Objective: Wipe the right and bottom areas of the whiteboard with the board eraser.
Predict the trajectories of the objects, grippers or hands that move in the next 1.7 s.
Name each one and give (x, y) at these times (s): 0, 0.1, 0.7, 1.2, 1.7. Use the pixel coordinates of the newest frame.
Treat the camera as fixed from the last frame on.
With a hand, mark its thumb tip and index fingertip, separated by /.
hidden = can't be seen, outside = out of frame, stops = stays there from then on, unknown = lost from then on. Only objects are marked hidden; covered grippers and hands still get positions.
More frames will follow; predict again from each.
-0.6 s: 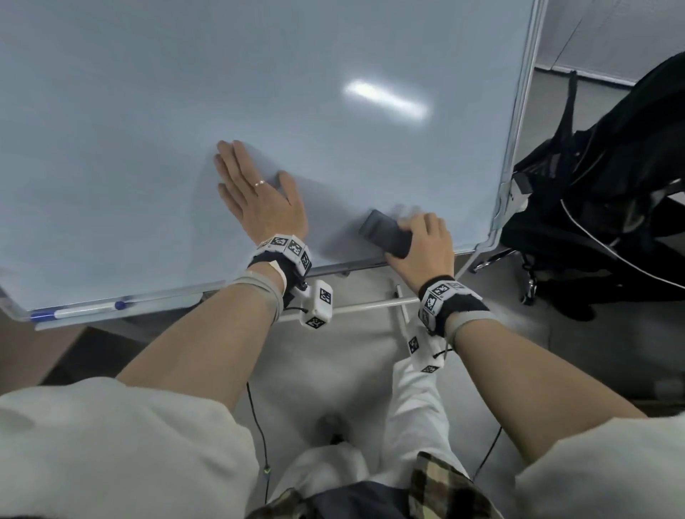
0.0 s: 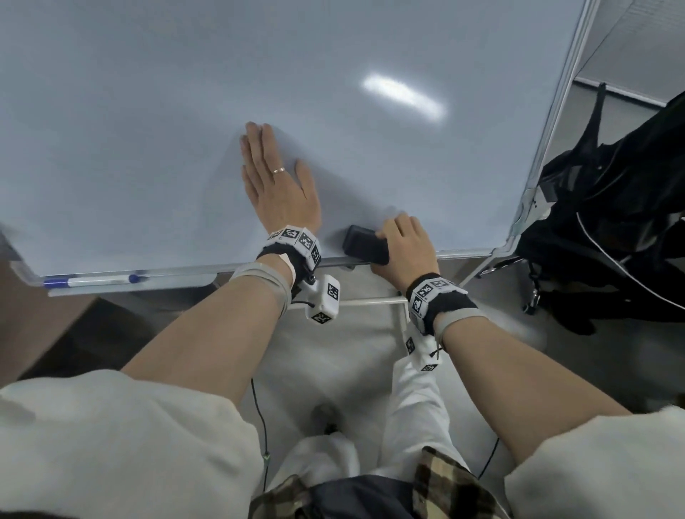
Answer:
dark gray board eraser: (370, 247) (354, 237) (452, 235) (424, 250) (344, 246)
left hand: (294, 164)/(259, 131) (281, 168)/(247, 135) (289, 163)/(250, 142) (284, 166)/(246, 146) (272, 175)/(244, 148)
right hand: (379, 264)/(384, 242) (364, 259)/(365, 232) (464, 260)/(468, 232) (443, 271)/(438, 244) (357, 267)/(352, 237)

